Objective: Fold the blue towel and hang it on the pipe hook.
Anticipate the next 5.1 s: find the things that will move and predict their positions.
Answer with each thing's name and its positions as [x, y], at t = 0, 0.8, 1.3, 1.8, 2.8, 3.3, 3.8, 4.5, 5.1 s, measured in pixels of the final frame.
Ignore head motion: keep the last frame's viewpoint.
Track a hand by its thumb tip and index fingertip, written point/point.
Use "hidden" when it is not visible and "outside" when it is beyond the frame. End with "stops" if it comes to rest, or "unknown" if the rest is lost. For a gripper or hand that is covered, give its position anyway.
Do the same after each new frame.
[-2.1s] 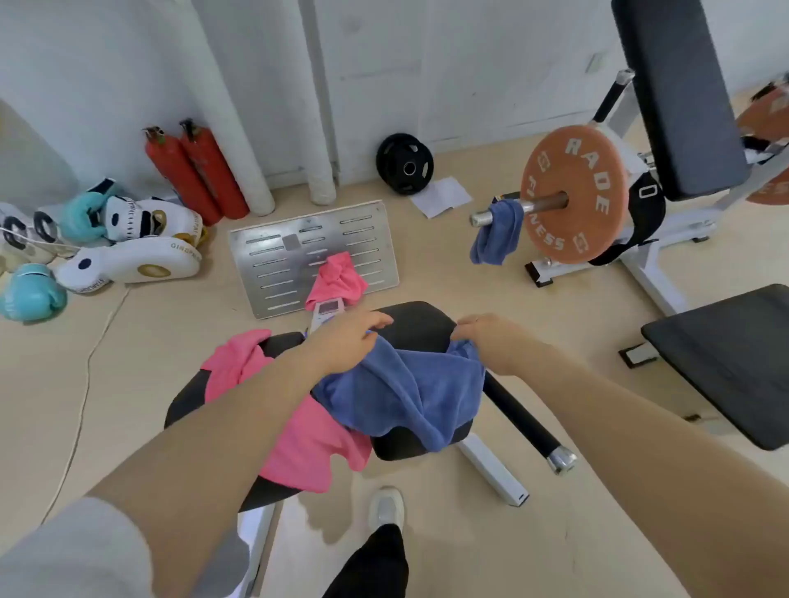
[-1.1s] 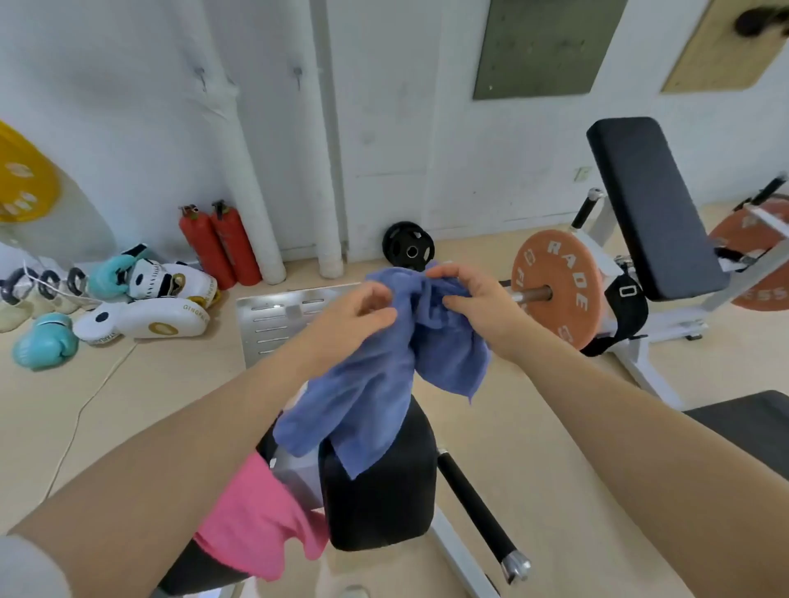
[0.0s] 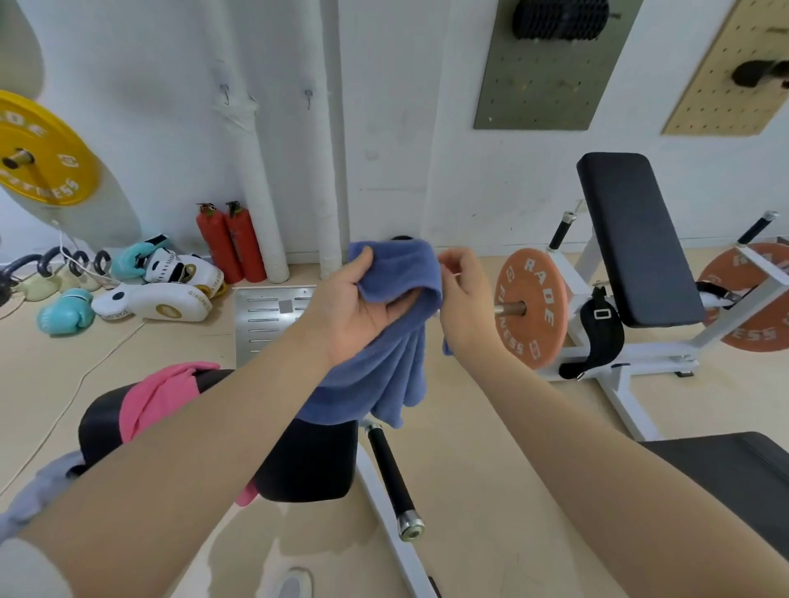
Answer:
blue towel: [382, 339] [317, 272] [268, 265] [265, 275] [334, 290] [300, 348] [323, 339] [264, 306] [245, 292]
left hand: [372, 251]/[411, 264] [246, 166]/[269, 155] [230, 186]/[252, 181] [222, 254]/[213, 243] [281, 281]/[286, 290] [311, 260]/[333, 263] [307, 280]/[315, 283] [278, 216]/[286, 208] [260, 216]/[260, 210]
right hand: [435, 267]/[432, 274] [395, 285]/[390, 288] [285, 251]/[287, 260] [318, 252]/[312, 257] [407, 222]/[382, 212] [332, 282]/[311, 254] [343, 273]/[340, 274] [271, 219]/[269, 224] [258, 216]/[268, 224]

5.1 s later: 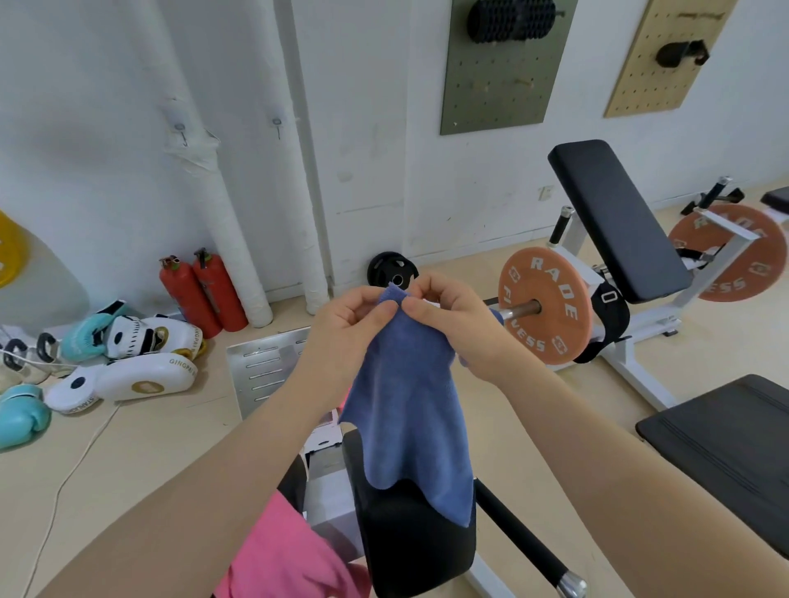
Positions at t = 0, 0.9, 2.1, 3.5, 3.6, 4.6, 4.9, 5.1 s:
blue towel: [409, 401] [406, 417] [421, 394] [371, 386] [379, 398] outside outside outside
left hand: [392, 299]/[405, 295] [374, 303]/[397, 304] [372, 322]/[363, 357] [338, 321]/[339, 304] [364, 322]/[366, 304] [515, 454]/[537, 438] [554, 495]/[582, 492] [522, 496]/[552, 497]
right hand: [396, 301]/[412, 309] [399, 332]/[406, 342] [469, 340]/[507, 350] [441, 323]/[421, 328] [441, 327]/[419, 331] [542, 456]/[543, 450] [568, 489]/[590, 492] [619, 574]/[700, 574]

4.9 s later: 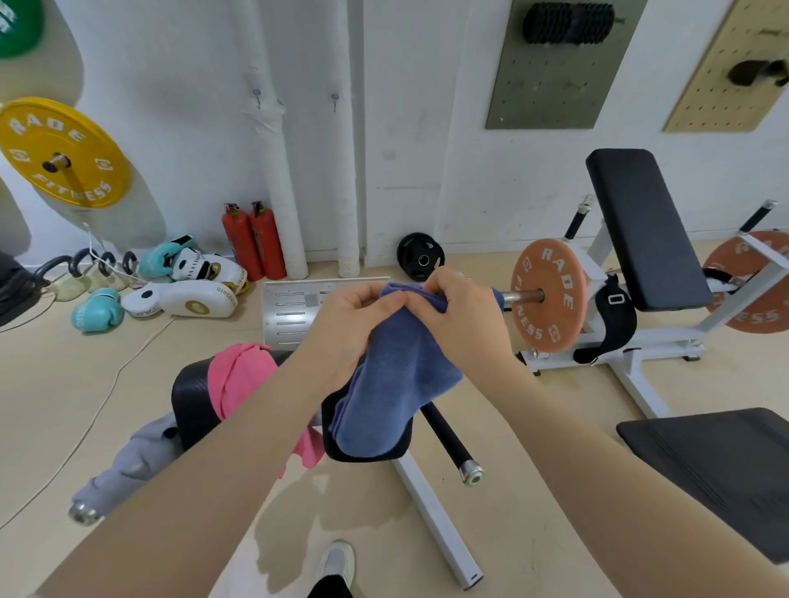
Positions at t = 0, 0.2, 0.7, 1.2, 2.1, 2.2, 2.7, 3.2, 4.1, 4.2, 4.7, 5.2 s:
blue towel: [394, 372] [388, 370] [414, 374] [364, 318] [374, 356] [373, 368] [368, 378] [375, 376] [372, 370] stops
left hand: [401, 294]/[416, 292] [378, 285]/[396, 291] [344, 295]/[361, 297] [326, 241]/[340, 241] [339, 365]/[347, 365] [337, 386]/[344, 390] [331, 358]/[334, 354] [345, 336]/[343, 345] [356, 325]/[357, 325] [350, 328]/[352, 324] [357, 323]/[363, 324] [353, 322]/[354, 322]
right hand: [406, 287]/[427, 301] [411, 318]/[463, 335] [443, 308]/[446, 305] [414, 256]/[409, 244] [416, 382]/[405, 377] [414, 402]/[403, 399] [392, 356]/[391, 345] [345, 341]/[357, 349] [357, 329]/[363, 332] [363, 328]/[365, 330] [357, 320]/[362, 324] [356, 321]/[356, 322]

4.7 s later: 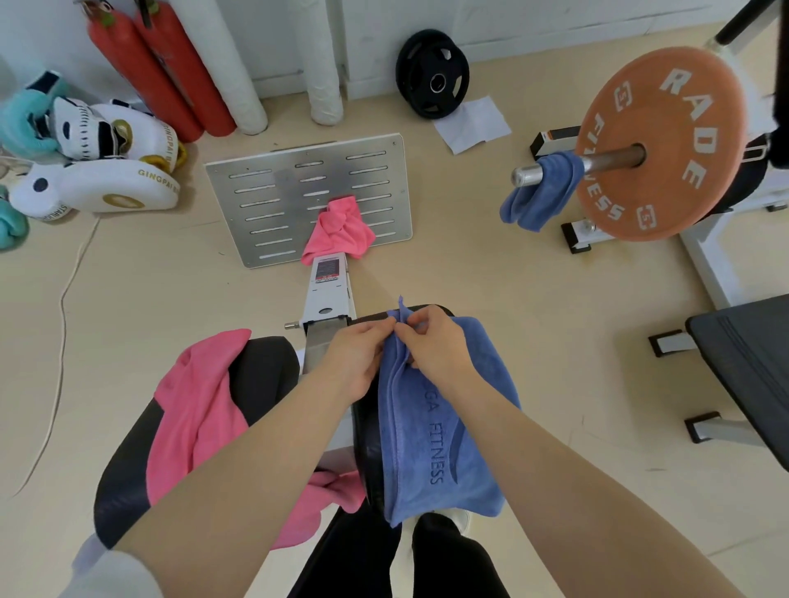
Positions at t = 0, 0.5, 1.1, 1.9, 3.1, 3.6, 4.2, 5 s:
blue towel: [441, 419] [444, 419] [445, 415] [445, 391] [448, 425] [467, 449] [455, 435] outside
left hand: [394, 321]/[406, 325] [385, 315]/[389, 325] [390, 312]/[398, 318] [404, 331]/[410, 321] [374, 389]/[382, 395] [430, 468]/[414, 444] [403, 364]/[391, 381] outside
right hand: [395, 320]/[404, 324] [393, 323]/[395, 328] [471, 324]/[480, 324] [458, 281]/[450, 298] [489, 397]/[508, 422] [518, 465]/[500, 429] [504, 366]/[495, 373] outside/[527, 564]

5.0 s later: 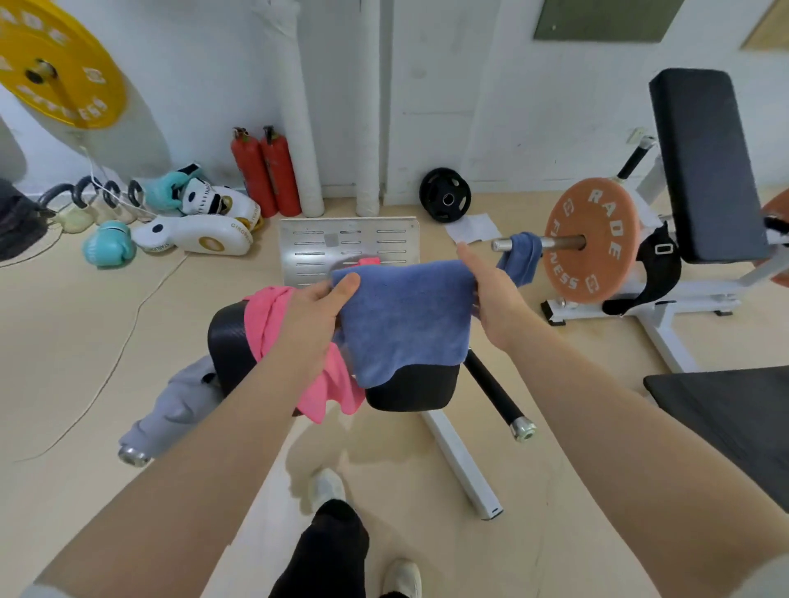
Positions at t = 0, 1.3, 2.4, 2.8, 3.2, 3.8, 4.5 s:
blue towel: [404, 318] outside outside outside outside outside outside
left hand: [352, 275]/[362, 286] outside outside outside outside [270, 18]/[269, 30] [247, 15]/[256, 20]
right hand: [451, 252]/[439, 266] [0, 152]/outside outside outside outside [279, 8]/[284, 6] [263, 5]/[280, 13]

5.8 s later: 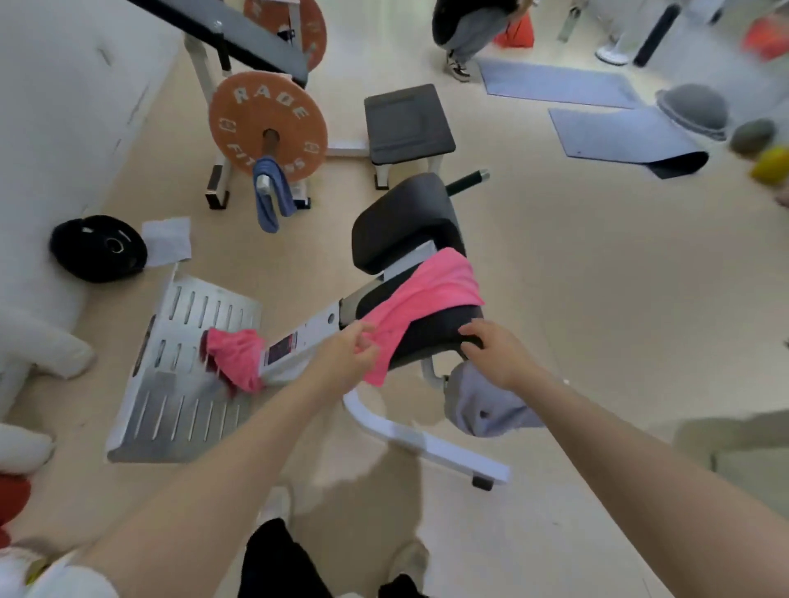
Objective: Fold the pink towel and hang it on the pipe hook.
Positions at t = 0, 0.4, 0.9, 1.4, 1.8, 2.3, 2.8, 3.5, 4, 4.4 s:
pink towel: [417, 302] [417, 302] [423, 305] [417, 313] [429, 300] [495, 323] [508, 281] [501, 252] [430, 278] [413, 296]
left hand: [376, 346]/[382, 331] [444, 305]/[446, 282] [443, 276]/[424, 256] [460, 302]/[446, 289] [476, 266]/[478, 277] [557, 251]/[579, 250] [589, 286]/[594, 284] [564, 182]/[563, 184] [441, 272]/[437, 274] [383, 309]/[368, 316]
right hand: [465, 342]/[458, 331] [520, 311]/[508, 287] [465, 284]/[460, 273] [471, 274]/[463, 271] [495, 271]/[478, 266] [538, 238]/[531, 253] [554, 200]/[559, 207] [502, 150]/[512, 158] [429, 180]/[439, 181] [388, 189]/[393, 190]

